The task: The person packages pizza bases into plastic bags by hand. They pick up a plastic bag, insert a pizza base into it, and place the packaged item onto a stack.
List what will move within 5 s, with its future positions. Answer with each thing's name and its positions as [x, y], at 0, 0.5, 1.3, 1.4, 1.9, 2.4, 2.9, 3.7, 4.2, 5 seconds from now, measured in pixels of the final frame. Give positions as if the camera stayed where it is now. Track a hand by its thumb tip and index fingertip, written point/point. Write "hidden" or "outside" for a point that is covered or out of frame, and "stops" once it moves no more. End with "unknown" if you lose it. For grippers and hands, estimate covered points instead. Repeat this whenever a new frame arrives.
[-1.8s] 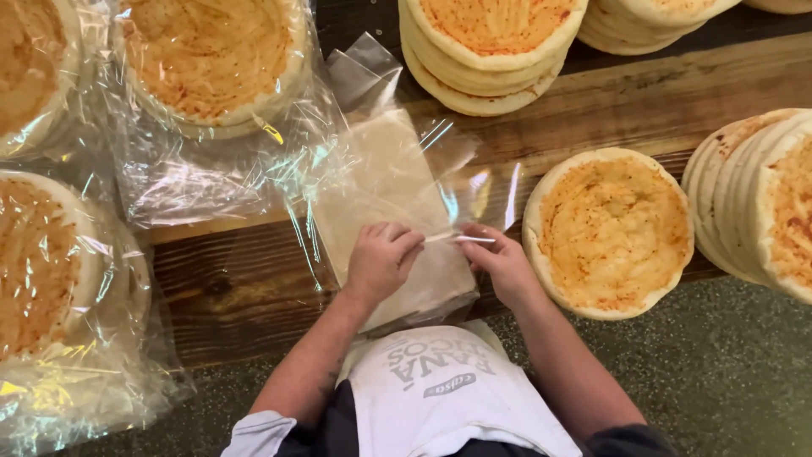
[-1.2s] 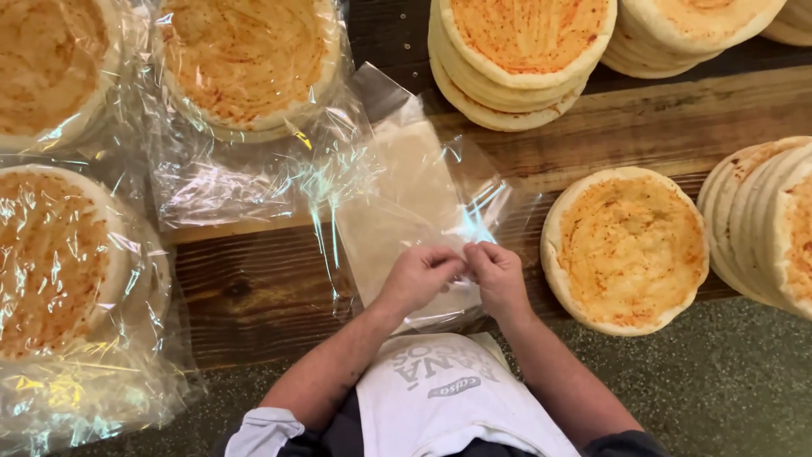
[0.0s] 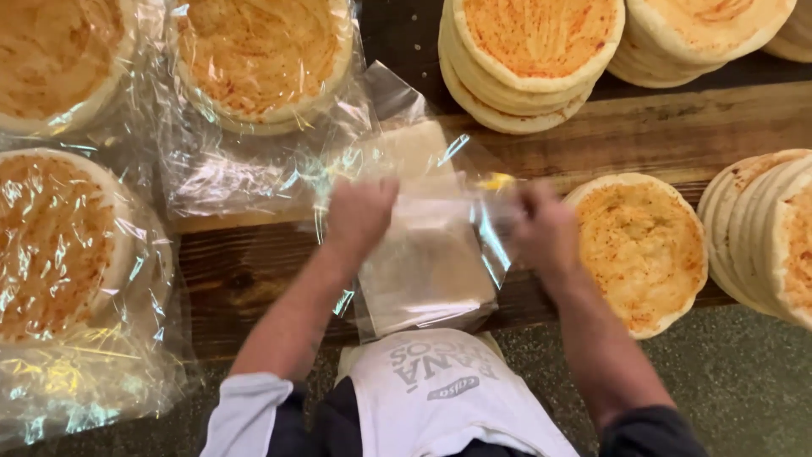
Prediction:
pizza base with tomato sauce: [631, 254] [631, 254] [548, 281] [491, 274] [436, 267] [436, 267] [429, 288] [261, 31] stops
clear plastic bag: [425, 190] [413, 184] [432, 183] [427, 167] [416, 158] [431, 234] [450, 238] [266, 78] stops
clear plastic bag: hidden hidden hidden hidden hidden hidden hidden hidden [412, 215] [431, 232]
left hand: [383, 195]/[385, 192] [423, 236]/[429, 231] [434, 198]/[435, 198] [431, 196]/[433, 199] [384, 216]/[386, 212] [358, 315]/[355, 312] [195, 210]/[178, 271] [247, 204]/[232, 180] [312, 104]/[293, 68] [461, 267]/[456, 246]
right hand: [510, 212]/[515, 199] [500, 245]/[505, 220] [621, 277]/[620, 248] [555, 262]/[563, 241] [491, 219]/[502, 213] [531, 317]/[530, 304] [653, 97]/[647, 96] [426, 212]/[418, 173] [454, 259]/[478, 214] [504, 270]/[498, 261]

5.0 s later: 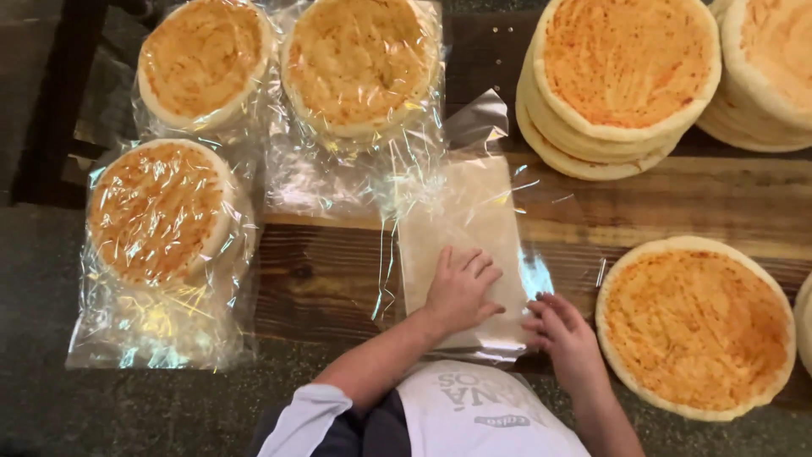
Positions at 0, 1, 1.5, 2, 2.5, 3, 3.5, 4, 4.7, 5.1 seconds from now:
pizza base with tomato sauce: [695, 328] [695, 328] [695, 328] [695, 328] [690, 326] [528, 296] [458, 277] [458, 277] [376, 6] [346, 47]
clear plastic bag: [476, 260] [485, 237] [477, 238] [480, 217] [497, 220] [479, 187] [478, 191] [455, 259] outside [351, 91]
left hand: [498, 299]/[496, 278] [528, 305]/[518, 281] [491, 210]/[493, 212] [408, 222]/[410, 224] [485, 236]/[482, 238] [478, 232]/[494, 229] [401, 226]/[400, 224] [371, 314]/[364, 320] outside/[132, 3] [277, 187]/[268, 166]
right hand: [542, 311]/[538, 301] [529, 282]/[531, 280] [529, 306]/[551, 299] [575, 284]/[579, 286] [721, 290]/[739, 275] [601, 327]/[609, 326] [551, 260]/[557, 260] [533, 362]/[543, 376] outside [449, 200]/[459, 183]

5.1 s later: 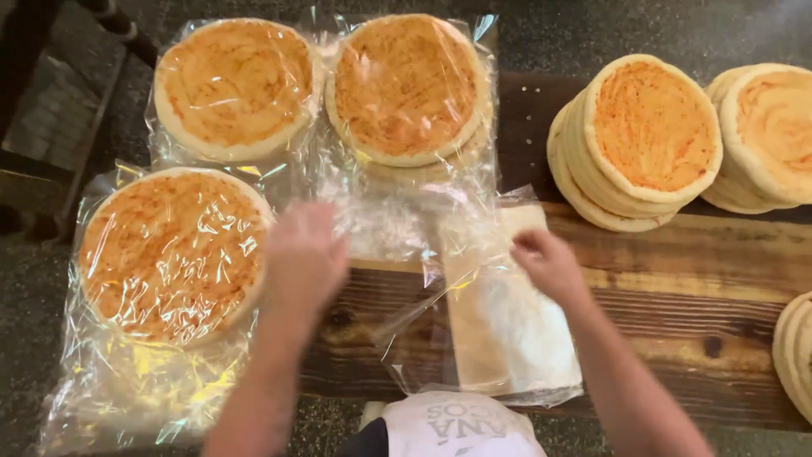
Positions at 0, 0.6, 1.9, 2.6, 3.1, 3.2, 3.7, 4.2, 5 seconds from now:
pizza base with tomato sauce: [653, 128] [653, 128] [653, 128] [653, 128] [653, 128] [653, 128] [653, 128] [669, 124] [586, 371]
clear plastic bag: [476, 305] [531, 318] [635, 317] [601, 307] [599, 313] [603, 296] [548, 276] [562, 258] [563, 246]
left hand: [343, 239]/[336, 216] [477, 294]/[452, 270] [703, 393]/[696, 379] [657, 357]/[657, 361] [619, 320]/[622, 313] [567, 275]/[576, 273] [504, 304]/[511, 290] [544, 330]/[555, 320] [591, 296]/[583, 295]
right hand: [512, 254]/[518, 237] [594, 338]/[624, 314] [691, 369]/[692, 389] [676, 375]/[672, 388] [666, 350]/[676, 346] [677, 345]/[681, 353] [604, 350]/[615, 344] [706, 157]/[721, 151] [652, 419]/[663, 399]

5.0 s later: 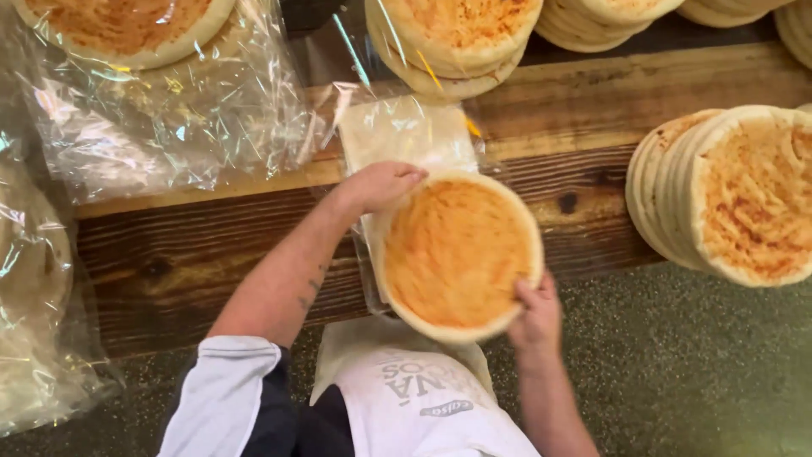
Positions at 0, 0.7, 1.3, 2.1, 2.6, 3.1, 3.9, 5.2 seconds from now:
pizza base with tomato sauce: [458, 256] [426, 231] [205, 247] [186, 237] stops
clear plastic bag: [393, 127] [410, 199] [222, 278] [190, 272] stops
clear plastic bag: hidden hidden hidden [422, 193] [435, 190] [416, 194] [672, 209] [457, 178]
left hand: [423, 175]/[426, 178] [350, 289]/[346, 288] [109, 392]/[118, 374] [425, 296]/[428, 262] [468, 263]/[469, 243] [422, 301]/[409, 244] [464, 235]/[507, 224] [496, 233]/[488, 207]
right hand: [519, 286]/[532, 264] [508, 280]/[510, 280] [346, 352]/[343, 327] [483, 237]/[484, 231] [460, 254]/[476, 229] [422, 269]/[437, 255] [648, 199]/[750, 177] [530, 220]/[525, 219]

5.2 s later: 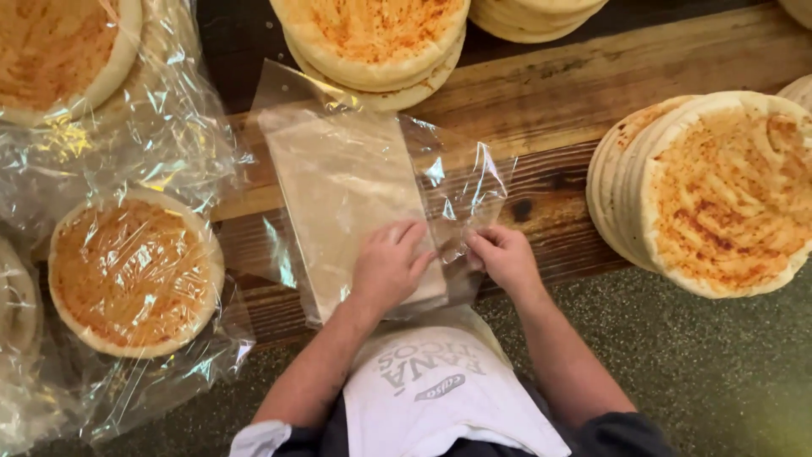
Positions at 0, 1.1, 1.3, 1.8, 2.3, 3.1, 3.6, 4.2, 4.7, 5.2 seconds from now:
pizza base with tomato sauce: [370, 23] [370, 23] [370, 23] [370, 23] outside outside [438, 290] [246, 316] [246, 316] [25, 298]
clear plastic bag: [393, 197] [383, 215] [376, 210] [347, 188] [369, 190] [365, 200] [344, 172] [348, 146] [354, 214] [127, 328]
left hand: [433, 254]/[426, 226] [393, 219]/[400, 222] [338, 222]/[341, 205] [219, 251]/[224, 234] [333, 252]/[334, 222] [322, 237]/[324, 232] [340, 198]/[345, 201] [292, 220]/[292, 209] [268, 309]/[269, 324] outside
right hand: [472, 236]/[470, 234] [415, 230]/[425, 215] [421, 214]/[433, 219] [423, 210]/[435, 216] outside outside [561, 262]/[563, 239] [425, 201]/[436, 190] [445, 282]/[455, 301] [269, 406]/[294, 401]

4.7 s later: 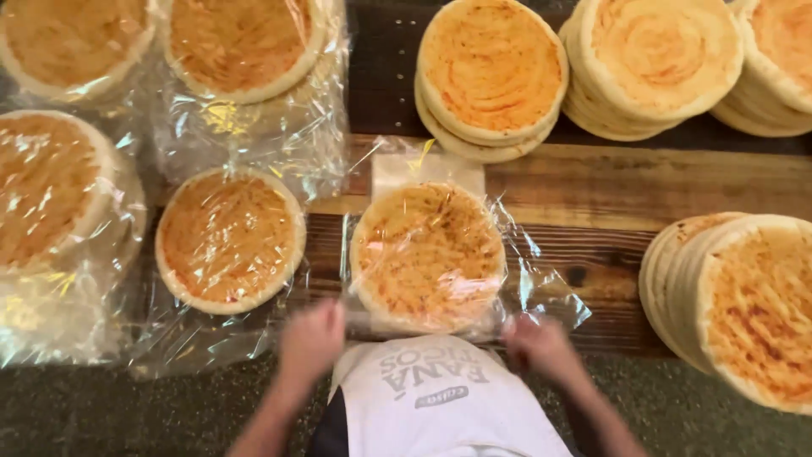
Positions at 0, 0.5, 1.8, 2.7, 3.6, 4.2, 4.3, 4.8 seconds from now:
pizza base with tomato sauce: [428, 256] [222, 226] [217, 242] stops
pizza base with tomato sauce: [492, 69] [492, 69] [492, 69] [492, 69] [492, 69] [492, 69] [492, 64] [513, 66]
clear plastic bag: [431, 248] [248, 281] [217, 273] stops
clear plastic bag: hidden hidden [442, 250] [437, 243] [419, 229] [404, 220] stops
left hand: [337, 310]/[331, 324] [17, 382]/[56, 350] [475, 308]/[478, 290] [481, 316]/[469, 294] [333, 231]/[340, 218] [381, 254]/[380, 243] [391, 260]/[395, 253] [399, 243]/[400, 243]
right hand: [507, 326]/[512, 347] [365, 375]/[382, 380] [544, 331]/[543, 330] [472, 298]/[478, 308] [504, 276]/[506, 279] [498, 166]/[508, 138] [511, 109]/[522, 83] [550, 24]/outside

